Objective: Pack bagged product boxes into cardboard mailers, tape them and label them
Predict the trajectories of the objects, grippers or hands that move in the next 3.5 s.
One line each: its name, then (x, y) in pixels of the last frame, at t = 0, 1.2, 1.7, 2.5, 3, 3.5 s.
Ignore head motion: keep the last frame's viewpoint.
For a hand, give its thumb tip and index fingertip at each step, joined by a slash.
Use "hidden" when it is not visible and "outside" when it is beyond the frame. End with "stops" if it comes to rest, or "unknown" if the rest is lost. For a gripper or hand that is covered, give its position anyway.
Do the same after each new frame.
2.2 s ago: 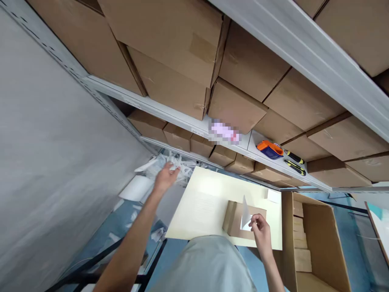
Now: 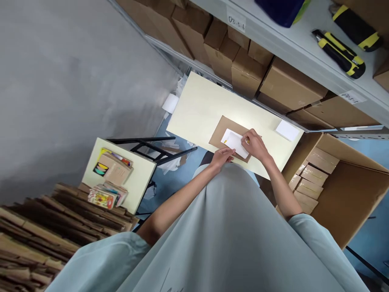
right hand: (244, 141)/(244, 142) (238, 133)/(239, 136) (242, 137)/(239, 134) (243, 155)/(245, 151) (241, 155)/(245, 151) (250, 154)/(252, 149)

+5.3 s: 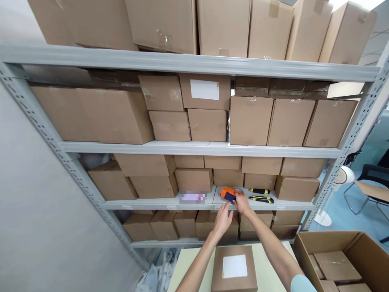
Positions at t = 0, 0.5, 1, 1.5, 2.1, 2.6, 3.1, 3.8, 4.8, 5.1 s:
orange and blue tape dispenser: hidden (248, 244) (260, 270) (276, 274) (280, 291) outside outside (282, 287) (276, 284) (276, 284)
left hand: (230, 212)/(233, 204) (246, 257)/(246, 252) (251, 267)/(248, 255) (268, 268)/(269, 262) (271, 281)/(272, 285) outside outside outside outside (245, 267)/(246, 270)

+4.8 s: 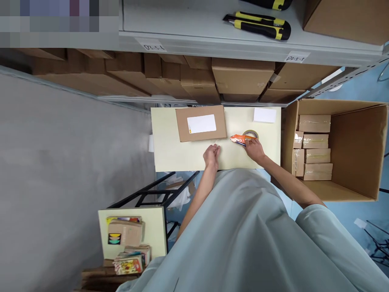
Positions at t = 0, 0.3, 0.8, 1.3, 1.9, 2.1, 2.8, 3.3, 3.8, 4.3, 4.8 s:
white shipping label: (202, 124) (202, 124) (212, 123) (210, 119) (211, 121) (220, 129) (217, 135) (223, 136) (223, 136) (224, 138) (207, 141)
brown cardboard mailer box: (201, 123) (202, 123) (213, 122) (216, 123) (217, 125) (225, 132) (218, 138) (221, 139) (221, 140) (221, 142) (215, 138)
orange and blue tape dispenser: (244, 139) (244, 138) (237, 150) (236, 153) (262, 161) (264, 157) (241, 153) (231, 163) (262, 166) (254, 142) (245, 147)
left hand: (214, 145)/(211, 144) (214, 128)/(215, 130) (213, 131)/(195, 125) (231, 123)/(226, 113) (234, 126)/(230, 117) (238, 139)/(238, 131) (220, 137)/(205, 128) (229, 149)/(221, 128) (230, 149)/(223, 130) (228, 154)/(225, 134) (233, 129)/(214, 116)
right hand: (244, 146)/(246, 142) (244, 146)/(246, 142) (242, 156)/(239, 154) (241, 158)/(238, 157) (266, 169)/(262, 166) (269, 162)/(265, 160) (246, 157)/(240, 152) (237, 167)/(232, 163) (267, 172)/(264, 170) (257, 148)/(256, 144) (248, 154)/(245, 152)

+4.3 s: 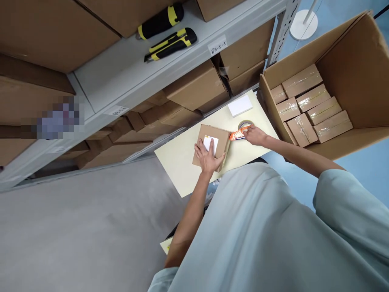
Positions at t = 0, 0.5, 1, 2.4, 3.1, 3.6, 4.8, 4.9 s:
white shipping label: (210, 144) (197, 154) (200, 148) (206, 154) (206, 154) (206, 154) (213, 151) (212, 149)
orange and blue tape dispenser: (241, 132) (235, 141) (240, 152) (236, 118) (84, 65) (100, 64) stops
left hand: (224, 155)/(212, 140) (215, 132)/(195, 130) (226, 142)/(215, 127) (225, 138)/(222, 126) (114, 106)/(94, 82) (162, 146)/(156, 136) (204, 159)/(196, 152) (203, 159)/(196, 154)
right hand: (247, 137)/(246, 133) (242, 146)/(240, 145) (247, 155)/(244, 153) (236, 126)/(241, 120) (86, 76)/(93, 68) (113, 85)/(93, 54) unknown

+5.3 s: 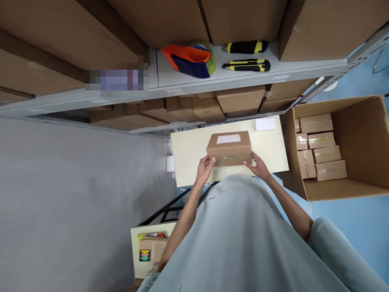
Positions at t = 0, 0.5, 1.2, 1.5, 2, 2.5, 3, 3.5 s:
white shipping label: (229, 139) hidden hidden hidden hidden (229, 150) (281, 168) (344, 173)
brown cardboard mailer box: (229, 148) (224, 151) (222, 152) (222, 151) (223, 152) (228, 161) (272, 177) (334, 184)
left hand: (213, 157)/(212, 154) (217, 152)/(211, 155) (230, 165)/(230, 151) (226, 163)/(222, 147) (211, 157)/(211, 150) (213, 165)/(211, 158) (252, 172)/(253, 163) (311, 179)/(306, 170)
right hand: (244, 161)/(246, 151) (230, 150)/(243, 145) (229, 162)/(227, 150) (232, 157)/(235, 144) (239, 149)/(241, 146) (243, 169)/(248, 167) (289, 197)/(289, 192) (353, 199)/(344, 193)

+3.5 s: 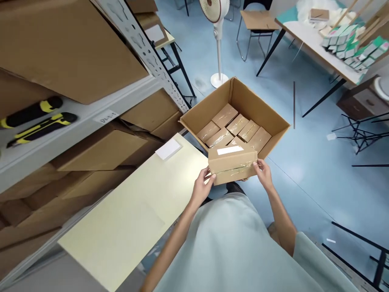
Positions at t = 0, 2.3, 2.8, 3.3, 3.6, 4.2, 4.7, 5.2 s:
brown cardboard mailer box: (232, 163) (201, 128) (204, 121) (202, 123) (205, 125) (205, 125) hidden hidden
left hand: (214, 175)/(211, 168) (197, 123)/(194, 117) (202, 125)/(198, 124) (200, 124)/(196, 123) (199, 133)/(198, 128) (112, 286)/(125, 278) outside outside
right hand: (253, 163)/(252, 161) (208, 135)/(211, 139) (212, 111)/(213, 112) (213, 118)/(214, 114) (211, 119)/(212, 115) (128, 250)/(119, 228) outside outside

